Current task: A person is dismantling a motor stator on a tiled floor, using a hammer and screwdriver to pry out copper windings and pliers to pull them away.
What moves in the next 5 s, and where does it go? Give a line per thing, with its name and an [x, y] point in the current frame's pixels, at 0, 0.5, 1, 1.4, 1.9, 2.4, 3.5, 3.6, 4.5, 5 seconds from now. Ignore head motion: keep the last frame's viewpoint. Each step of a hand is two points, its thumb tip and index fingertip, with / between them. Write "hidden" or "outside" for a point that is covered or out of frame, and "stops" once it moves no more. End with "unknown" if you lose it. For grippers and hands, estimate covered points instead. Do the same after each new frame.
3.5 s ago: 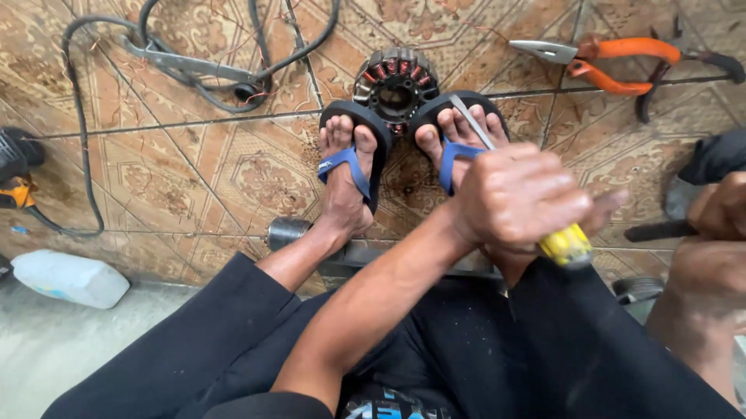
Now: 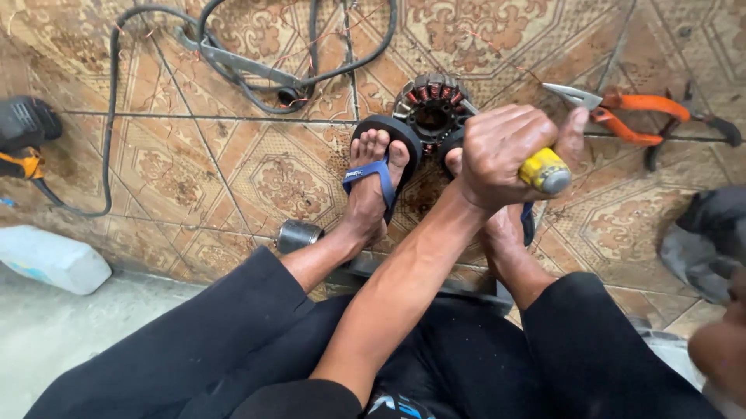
round motor stator with copper windings: [432, 114] [432, 114] [432, 114] [432, 114] [461, 110] [533, 148] [584, 206] [586, 209] [592, 223] [594, 209]
yellow-handled screwdriver: [527, 161] [528, 157] [545, 214] outside outside stops
claw hammer with black handle: hidden hidden [741, 107] [669, 89] [679, 99] stops
left hand: [579, 119]/[543, 158] [598, 124]/[546, 156] [649, 289]/[592, 250] [469, 70]/[435, 24] [443, 107]/[484, 92] [533, 166]/[538, 179] [634, 243]/[658, 219] [634, 238]/[665, 220] [649, 216]/[699, 169] [695, 228]/[691, 141]

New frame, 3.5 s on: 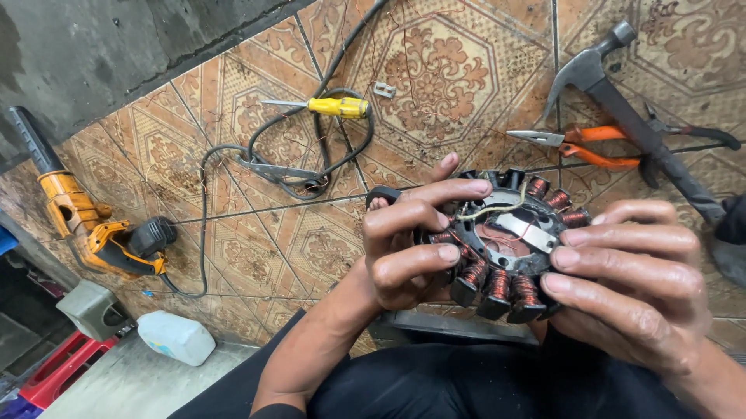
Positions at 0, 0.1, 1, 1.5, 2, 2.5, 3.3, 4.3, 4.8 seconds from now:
round motor stator with copper windings: [508, 242] [510, 245] [520, 255] [527, 243] [530, 247] [526, 247] [525, 251] [513, 262] [535, 286]
left hand: [451, 274]/[445, 257] [448, 271]/[452, 257] [473, 253]/[470, 220] [510, 257]/[479, 199] [519, 264]/[477, 203] [519, 265]/[477, 202] [512, 268]/[474, 210] [476, 299]/[458, 265] [528, 336]/[509, 277]
right hand: [544, 303]/[556, 281] [550, 305]/[564, 279] [549, 285]/[585, 241] [558, 281]/[593, 206] [565, 280]/[596, 200] [570, 279]/[588, 194] [574, 279]/[590, 205] [606, 310]/[608, 292] [632, 300]/[615, 242]

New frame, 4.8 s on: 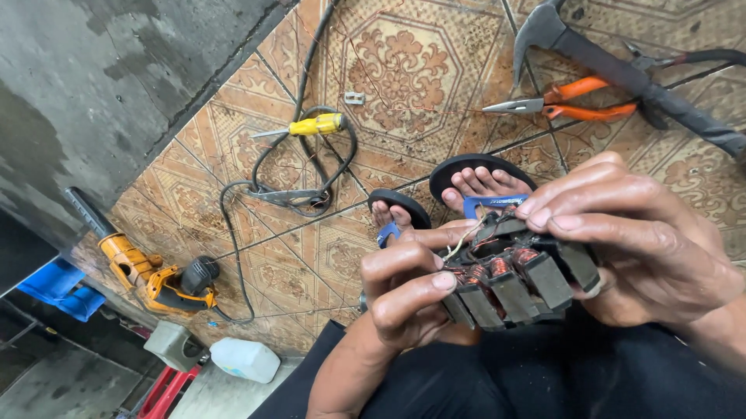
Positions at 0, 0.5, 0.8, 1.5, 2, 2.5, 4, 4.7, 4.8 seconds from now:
round motor stator with copper windings: [513, 272] [515, 272] [516, 264] [511, 253] [517, 253] [517, 271] [511, 168] [473, 167] [471, 167]
black-handled pliers: [653, 65] [653, 65] [653, 65] [653, 65] [653, 65] [653, 65] [653, 65] [635, 98] [651, 111]
left hand: [472, 336]/[440, 281] [505, 312]/[430, 266] [501, 308]/[432, 250] [494, 298]/[433, 239] [498, 295]/[437, 242] [466, 307]/[441, 288] [433, 171]/[507, 143] [421, 153]/[489, 135] [420, 152]/[484, 135]
right hand: [576, 282]/[555, 222] [580, 284]/[563, 208] [578, 283]/[566, 202] [582, 257]/[564, 187] [582, 269]/[572, 196] [614, 325]/[591, 285] [533, 219]/[540, 216] [627, 128]/[642, 106] [642, 136]/[654, 125]

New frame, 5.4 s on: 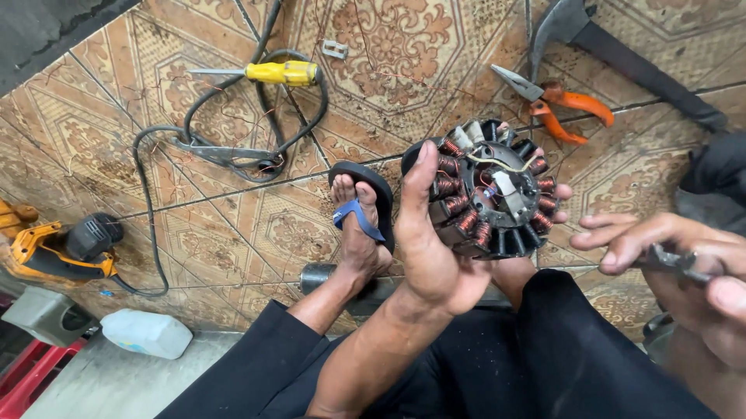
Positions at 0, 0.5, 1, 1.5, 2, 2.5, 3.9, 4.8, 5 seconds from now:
round motor stator with copper windings: [492, 190] [496, 202] [489, 191] [493, 195] [490, 194] [479, 199] [493, 210] [477, 210] [484, 205]
black-handled pliers: [678, 263] [608, 277] [590, 266] [590, 270] [578, 267] [567, 269] [559, 285] [588, 140] [588, 140]
left hand: [429, 151]/[529, 147] [424, 160]/[517, 138] [440, 176]/[523, 158] [457, 169]/[533, 159] [438, 177]/[518, 160] [436, 182]/[512, 162] [455, 182]/[533, 178] [383, 164]/[441, 150] [392, 171]/[441, 151]
right hand: [710, 281]/[652, 301] [629, 305]/[633, 327] [600, 287]/[620, 301] [598, 282]/[604, 286] [588, 289]/[620, 303] [578, 285]/[611, 295] [582, 296]/[603, 315] [555, 235]/[548, 198] [522, 259]/[539, 188]

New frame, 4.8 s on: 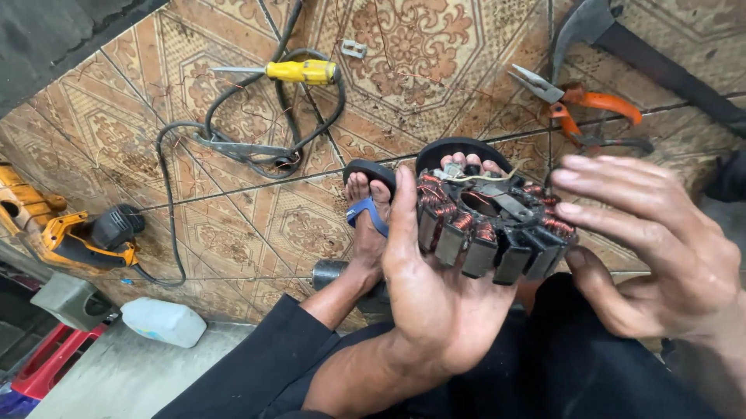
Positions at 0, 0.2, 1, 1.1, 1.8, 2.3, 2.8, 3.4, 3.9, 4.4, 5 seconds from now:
round motor stator with copper windings: [492, 219] [500, 214] outside outside outside outside outside outside outside outside outside
left hand: [401, 171]/[458, 158] [409, 178]/[458, 159] outside outside outside outside outside outside outside outside outside
right hand: [570, 246]/[564, 209] [536, 269]/[555, 199] outside outside outside outside outside outside outside outside outside

